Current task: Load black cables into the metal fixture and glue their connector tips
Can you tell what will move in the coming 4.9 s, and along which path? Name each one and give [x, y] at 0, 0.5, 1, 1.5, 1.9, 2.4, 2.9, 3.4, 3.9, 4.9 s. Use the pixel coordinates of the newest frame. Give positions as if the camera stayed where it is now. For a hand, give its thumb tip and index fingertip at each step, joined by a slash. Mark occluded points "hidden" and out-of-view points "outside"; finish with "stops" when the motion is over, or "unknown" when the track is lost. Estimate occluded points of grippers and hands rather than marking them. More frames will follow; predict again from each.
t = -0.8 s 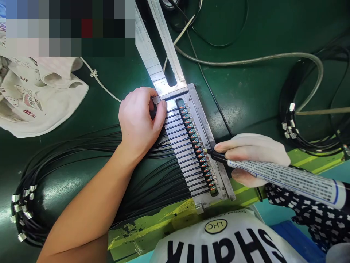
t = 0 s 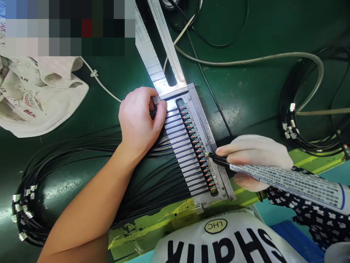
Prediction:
glue pen with white printed barrel and black tip: [285, 180] [286, 180] [287, 194] [287, 191] [289, 193] [290, 194] [287, 188] stops
right hand: [231, 171]/[228, 166] [230, 173]/[227, 165] [233, 185]/[230, 175] [233, 179]/[229, 172] [234, 182]/[231, 174] [234, 181]/[232, 176] [233, 179]/[229, 171] stops

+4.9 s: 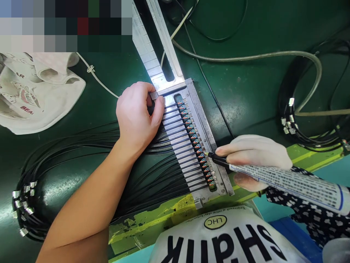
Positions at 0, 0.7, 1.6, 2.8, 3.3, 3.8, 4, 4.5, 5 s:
glue pen with white printed barrel and black tip: [285, 180] [285, 179] [287, 197] [288, 196] [295, 202] [293, 204] [292, 204] [295, 205] [290, 201]
right hand: [231, 173]/[228, 166] [228, 174]/[226, 163] [232, 188]/[230, 176] [232, 186]/[230, 175] [240, 192]/[234, 180] [234, 194]/[233, 181] [238, 195]/[235, 183] [241, 193]/[235, 182] [235, 189]/[231, 182]

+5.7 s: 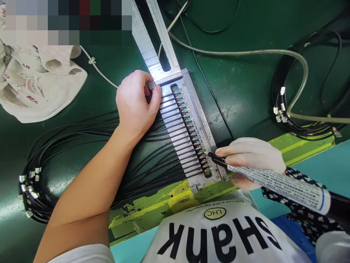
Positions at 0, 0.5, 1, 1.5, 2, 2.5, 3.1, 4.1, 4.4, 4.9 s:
glue pen with white printed barrel and black tip: [276, 183] [278, 185] [278, 184] [276, 182] [275, 180] [276, 182] [278, 183] [279, 191] stops
right hand: [231, 176]/[226, 167] [233, 180]/[227, 169] [234, 179]/[227, 170] [232, 176]/[226, 167] [230, 175]/[225, 164] [230, 178]/[226, 165] [231, 178]/[228, 168] [234, 184]/[229, 175] stops

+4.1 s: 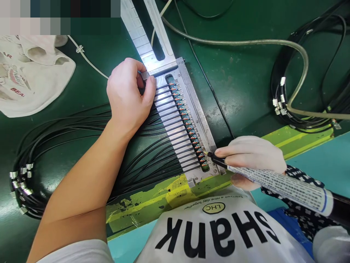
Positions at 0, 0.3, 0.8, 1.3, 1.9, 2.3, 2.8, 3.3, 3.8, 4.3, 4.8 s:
glue pen with white printed barrel and black tip: [276, 183] [279, 184] [277, 183] [275, 181] [275, 181] [279, 184] [288, 190] [278, 189] [282, 192] [279, 190] [280, 189]
right hand: [231, 177]/[226, 168] [232, 177]/[227, 168] [232, 178]/[226, 167] [229, 178]/[224, 164] [229, 180]/[225, 166] [231, 177]/[226, 168] [244, 189]/[235, 172] [233, 183]/[227, 172] [235, 185]/[228, 172] [234, 182]/[227, 171] [234, 182]/[227, 171]

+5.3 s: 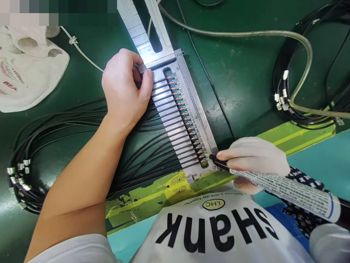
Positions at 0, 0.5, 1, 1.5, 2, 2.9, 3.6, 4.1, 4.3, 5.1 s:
glue pen with white printed barrel and black tip: [282, 188] [287, 202] [281, 195] [284, 198] [282, 195] hidden [284, 207] [285, 209] [285, 208] [283, 204]
right hand: [233, 178]/[227, 169] [242, 194]/[233, 179] [233, 182]/[227, 173] [237, 187]/[231, 177] [234, 183]/[227, 174] unknown

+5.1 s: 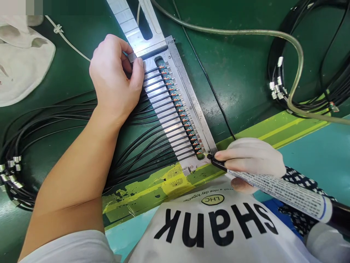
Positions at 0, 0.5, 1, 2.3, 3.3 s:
glue pen with white printed barrel and black tip: [276, 188] [277, 186] [279, 188] hidden outside
left hand: [138, 68]/[136, 58] [138, 68]/[136, 57] [139, 68]/[135, 57] outside outside

